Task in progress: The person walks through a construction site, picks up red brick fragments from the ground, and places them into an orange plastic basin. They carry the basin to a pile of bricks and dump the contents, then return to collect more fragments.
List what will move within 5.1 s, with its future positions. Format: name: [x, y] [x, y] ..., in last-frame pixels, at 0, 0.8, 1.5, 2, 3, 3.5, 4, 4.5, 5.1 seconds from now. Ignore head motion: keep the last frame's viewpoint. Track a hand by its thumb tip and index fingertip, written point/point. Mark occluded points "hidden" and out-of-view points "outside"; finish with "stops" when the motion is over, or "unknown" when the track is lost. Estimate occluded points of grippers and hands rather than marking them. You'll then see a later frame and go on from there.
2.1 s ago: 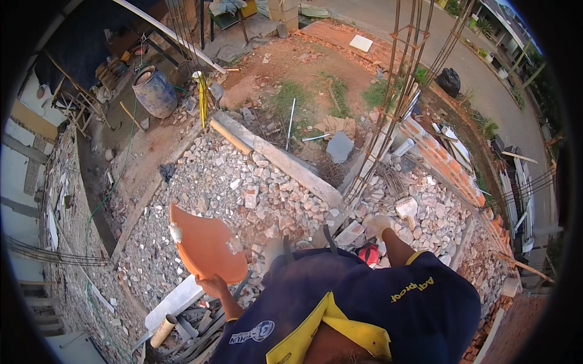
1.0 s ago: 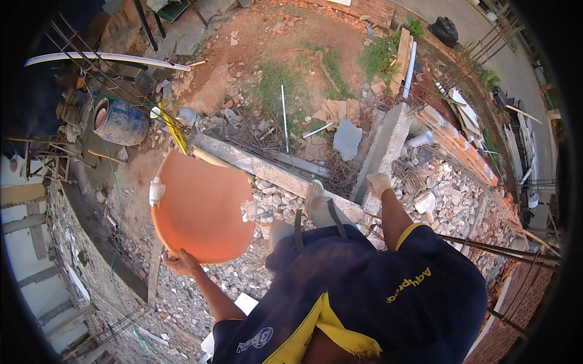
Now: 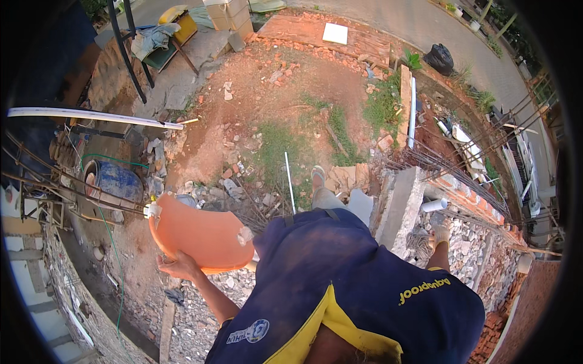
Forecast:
orange plastic basin: [200, 237] [229, 100] [203, 82] [210, 70] [221, 55] [240, 53] [238, 43] [272, 30] [274, 40]
metal shovel: [235, 38] [235, 38] [235, 38] [235, 38] [235, 38] [235, 38] [235, 38] [229, 37] [220, 33]
left hand: [174, 248]/[159, 257] [202, 84]/[190, 92] [191, 57]/[181, 60] [197, 48]/[192, 51] [213, 46]/[209, 49] [230, 52]/[228, 56] [241, 43]/[241, 46] [282, 30]/[284, 32] [281, 39]/[283, 41]
right hand: [434, 225]/[435, 228] [291, 48]/[292, 46] [350, 51]/[350, 51] [294, 36]/[298, 38] [303, 30]/[304, 31] [269, 12]/[270, 12] [268, 10]/[265, 11] [223, 20]/[222, 21] [210, 14]/[210, 15]

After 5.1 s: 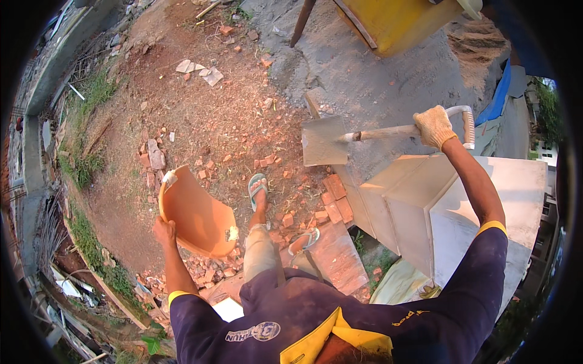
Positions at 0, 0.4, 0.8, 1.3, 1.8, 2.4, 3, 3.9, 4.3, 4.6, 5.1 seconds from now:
orange plastic basin: [197, 214] [195, 169] [208, 177] [246, 174] [254, 167] stops
metal shovel: [360, 136] [330, 82] [278, 105] stops
pair of red brick pieces: [334, 187] [334, 187] [334, 187] [334, 187] [334, 187] [327, 190] [318, 176] [230, 181] [244, 166] stops
left hand: [169, 223]/[164, 221] [166, 193]/[160, 192] [173, 191]/[167, 191] [204, 184]/[199, 184] [223, 218]/[206, 214] [238, 247]/[232, 237] [236, 243]/[231, 233] [245, 251]/[239, 245] [241, 250]/[235, 244] [237, 245]/[234, 238] [239, 233]/[231, 228]
right hand: [426, 132]/[423, 127] [397, 79]/[395, 73] [343, 191]/[347, 178] [336, 244]/[333, 248] [342, 192]/[339, 199] [324, 189]/[334, 192] [311, 177]/[326, 188] [241, 180]/[236, 169] [249, 180]/[253, 167] [340, 214]/[341, 223] [356, 216]/[352, 218]

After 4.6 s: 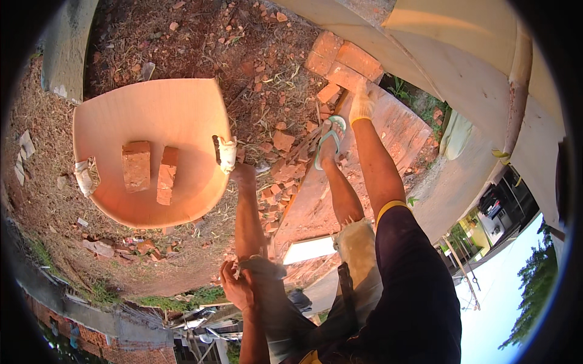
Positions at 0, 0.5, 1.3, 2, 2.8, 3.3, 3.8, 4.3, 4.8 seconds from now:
red brick: [360, 61] [360, 61] [355, 59] [218, 154] [188, 146] stops
red brick: [345, 77] [345, 77] [345, 77] [345, 77] [342, 76] [336, 87] [199, 163] stops
red brick: [323, 53] [323, 53] [323, 53] [323, 53] [323, 53] [323, 53] [323, 53] [319, 61] [139, 199]
left hand: [243, 270]/[232, 264] [227, 284]/[214, 281] [230, 290]/[218, 286] [246, 270]/[238, 264] [238, 278]/[232, 271] [246, 268]/[238, 263] [248, 269]/[242, 264] [245, 270]/[237, 264] [248, 267]/[243, 263]
right hand: [360, 78]/[367, 88] [384, 61]/[375, 63] [369, 58]/[375, 60] [226, 157]/[229, 118] [359, 74]/[362, 89] [337, 94]/[356, 82] [304, 76]/[329, 76] [308, 65]/[319, 68] [139, 189]/[130, 181]

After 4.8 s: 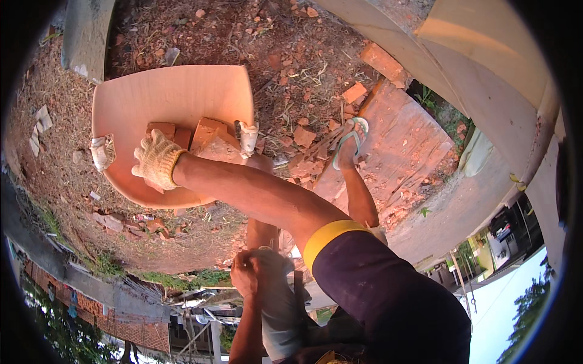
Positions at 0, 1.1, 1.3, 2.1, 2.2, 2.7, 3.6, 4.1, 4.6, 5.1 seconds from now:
red brick: [153, 180] [153, 167] stops
red brick: [384, 64] [399, 70] [370, 79] [180, 179] [175, 184] stops
broken red brick chunk: hidden hidden hidden hidden hidden [301, 171] [301, 167] [274, 153] [125, 172] [125, 172]
left hand: [254, 258]/[248, 253] [249, 270]/[244, 263] [250, 270]/[246, 263] [263, 257]/[259, 250] [263, 257]/[259, 251] [267, 256]/[263, 251] [260, 265]/[254, 258] [269, 248]/[264, 242] [276, 239]/[272, 235] [279, 231]/[272, 226]
right hand: [155, 171]/[146, 163] [379, 74]/[373, 67] [377, 71]/[372, 64] [198, 181]/[201, 150] [208, 175]/[213, 158] [379, 143]/[380, 141] [299, 151]/[317, 156] [269, 172]/[288, 136] [136, 153]/[121, 129] [392, 172]/[386, 146]

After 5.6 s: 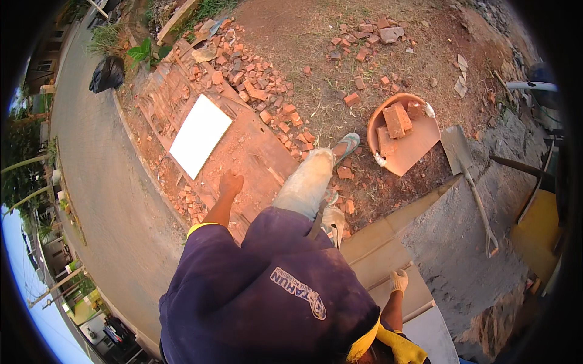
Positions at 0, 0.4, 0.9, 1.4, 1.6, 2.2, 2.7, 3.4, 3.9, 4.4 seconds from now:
small red brick fragment: hidden hidden hidden hidden hidden [291, 125] [291, 125] [292, 124] [404, 150] [393, 150]
left hand: [241, 177]/[236, 175] [249, 180]/[245, 176] [215, 175]/[214, 176] [225, 157]/[224, 157] [234, 125]/[235, 126] [246, 143]/[243, 145] [272, 183]/[262, 183] [261, 183]/[254, 182] [248, 180]/[241, 177] [224, 146]/[221, 141]
right hand: [392, 272]/[398, 269] [372, 275]/[378, 272] [365, 197]/[375, 190] [344, 198]/[354, 195] [350, 214]/[355, 212] [385, 88]/[390, 85] [273, 126]/[281, 118] [289, 123]/[296, 117] [390, 148]/[395, 154] [298, 196]/[300, 200]

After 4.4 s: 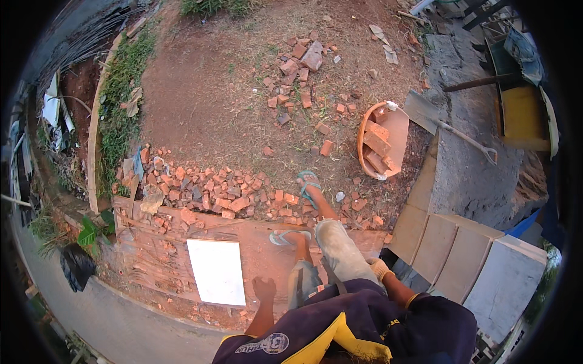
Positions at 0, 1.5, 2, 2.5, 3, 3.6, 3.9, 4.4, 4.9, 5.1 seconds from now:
orange plastic basin: [383, 140] [383, 140] [383, 140] [383, 140] [383, 140] [383, 140] [379, 142] [400, 130] [456, 74] [448, 49]
pair of red brick pieces: hidden hidden hidden hidden hidden [378, 141] [378, 142] [390, 131] [446, 78] [440, 54]
red brick: hidden hidden hidden hidden hidden [365, 165] [368, 166] [381, 164] [444, 106] [444, 77]
red brick: [375, 162] [375, 162] [375, 162] [375, 162] [375, 162] [375, 162] [375, 164] [399, 166] [480, 117] [479, 87]
red brick: [378, 131] [378, 131] [378, 131] [378, 131] [378, 131] [378, 131] [377, 133] [396, 125] [457, 85] [448, 61]
red brick: [376, 144] [376, 144] [376, 144] [376, 144] [376, 144] [376, 144] [376, 145] [398, 143] [475, 105] [470, 77]
broken red brick chunk: [380, 115] [380, 115] [380, 115] [380, 115] [380, 115] [380, 115] [380, 119] [393, 106] [442, 61] [431, 42]
small red brick fragment: [390, 164] [390, 164] [390, 164] [390, 164] [390, 164] [390, 164] [388, 164] [412, 157] [485, 100] [480, 70]
left hand: [270, 279]/[261, 276] [234, 267]/[235, 268] [224, 235]/[221, 239] [247, 252]/[242, 255] [275, 183]/[260, 175] [370, 104]/[358, 100] [375, 109]/[368, 103] [362, 105]/[357, 100] [398, 61]/[383, 57] [398, 41]/[385, 39]
right hand: [361, 264]/[361, 262] [374, 250]/[376, 243] [356, 273]/[358, 269] [374, 246]/[376, 241] [385, 230]/[384, 230] [370, 191]/[359, 193] [373, 184]/[366, 185] [403, 178]/[396, 181] [475, 114]/[470, 112] [473, 83]/[468, 83]

